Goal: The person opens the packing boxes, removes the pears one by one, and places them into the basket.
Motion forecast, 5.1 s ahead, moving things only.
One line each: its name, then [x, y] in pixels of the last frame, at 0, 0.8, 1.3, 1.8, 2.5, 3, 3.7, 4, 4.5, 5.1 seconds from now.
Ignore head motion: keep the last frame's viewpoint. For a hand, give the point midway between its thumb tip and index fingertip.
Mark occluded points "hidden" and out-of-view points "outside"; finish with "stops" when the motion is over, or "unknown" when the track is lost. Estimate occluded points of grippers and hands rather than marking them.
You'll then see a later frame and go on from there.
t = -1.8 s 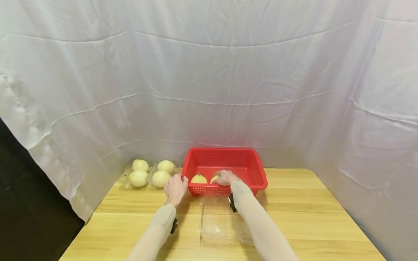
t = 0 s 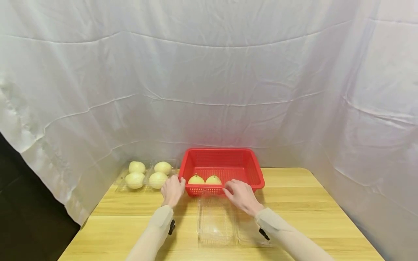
clear plastic clamshell box: [234, 221] [236, 220] [261, 219] [280, 216] [295, 197] [291, 195] [290, 183] [289, 180] stops
right hand: [226, 191] [239, 217] [263, 214] [285, 213] [299, 196] [290, 197] [293, 195] [291, 187] [291, 183] [274, 179]

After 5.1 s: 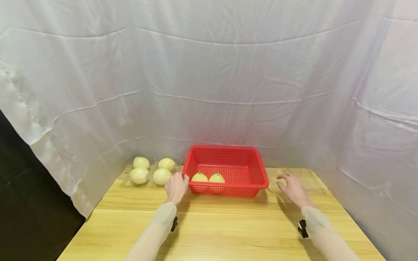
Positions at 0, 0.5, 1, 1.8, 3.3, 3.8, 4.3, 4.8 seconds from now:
clear plastic clamshell box: [165, 172] [165, 172] [165, 172] [165, 172] [167, 181] [166, 193] [168, 203] [172, 211]
yellow pear: [162, 176] [162, 176] [162, 176] [162, 175] [164, 186] [163, 200] [165, 210] [167, 219]
yellow pear: [167, 164] [167, 164] [167, 164] [167, 164] [170, 174] [168, 184] [171, 193] [174, 201]
left hand: [186, 178] [186, 178] [182, 178] [174, 178] [166, 177] [165, 185] [166, 196] [166, 204]
right hand: [278, 180] [260, 183] [259, 187] stops

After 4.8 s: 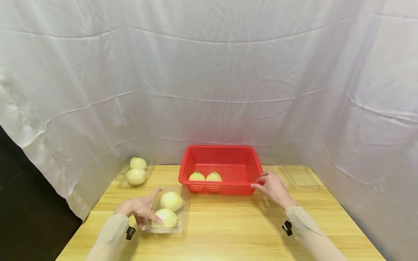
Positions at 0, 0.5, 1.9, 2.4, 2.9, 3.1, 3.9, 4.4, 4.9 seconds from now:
clear plastic clamshell box: [168, 211] [179, 213] [209, 213] [211, 212] stops
yellow pear: [165, 220] [175, 222] [206, 220] stops
yellow pear: [171, 201] [181, 203] [209, 202] [212, 201] stops
left hand: [163, 204] [173, 205] [203, 204] [207, 204] [203, 213] [202, 214] [200, 221] [199, 225] [199, 225]
right hand: [255, 186] [255, 185] [224, 211] [216, 221] [213, 221] [209, 221] [199, 223] stops

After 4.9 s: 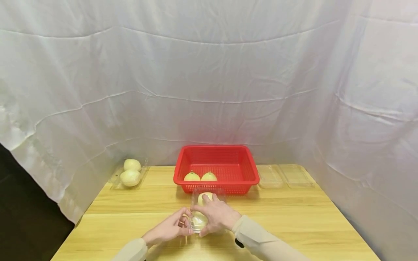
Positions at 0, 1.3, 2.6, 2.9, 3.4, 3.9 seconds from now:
left hand: [194, 225] [195, 222] [194, 205] [196, 196] [198, 194] [198, 193]

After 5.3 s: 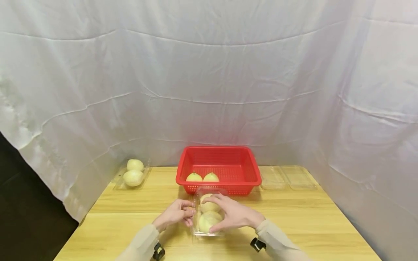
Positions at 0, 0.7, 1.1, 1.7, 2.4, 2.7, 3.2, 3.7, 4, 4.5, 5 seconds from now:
clear plastic clamshell box: [211, 213] [213, 215] [222, 216] [229, 216] stops
yellow pear: [210, 223] [210, 223] [210, 223] [210, 223] [210, 223] [210, 223] [212, 223] [214, 222] [214, 220] [206, 207] [199, 199]
left hand: [198, 210] [196, 213] [197, 213] [197, 211] [198, 205] [209, 209] [220, 219] [225, 217] [224, 216] [215, 197] [205, 187]
right hand: [207, 215] [228, 196] [251, 206] [262, 220] [253, 192] [244, 183] stops

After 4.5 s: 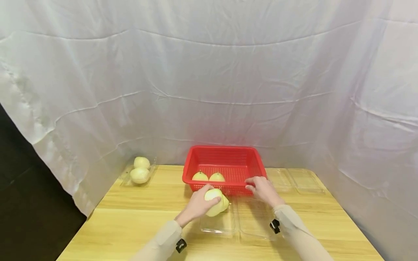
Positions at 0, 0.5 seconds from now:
yellow pear: [214, 202] [206, 194]
left hand: [220, 196] [211, 186]

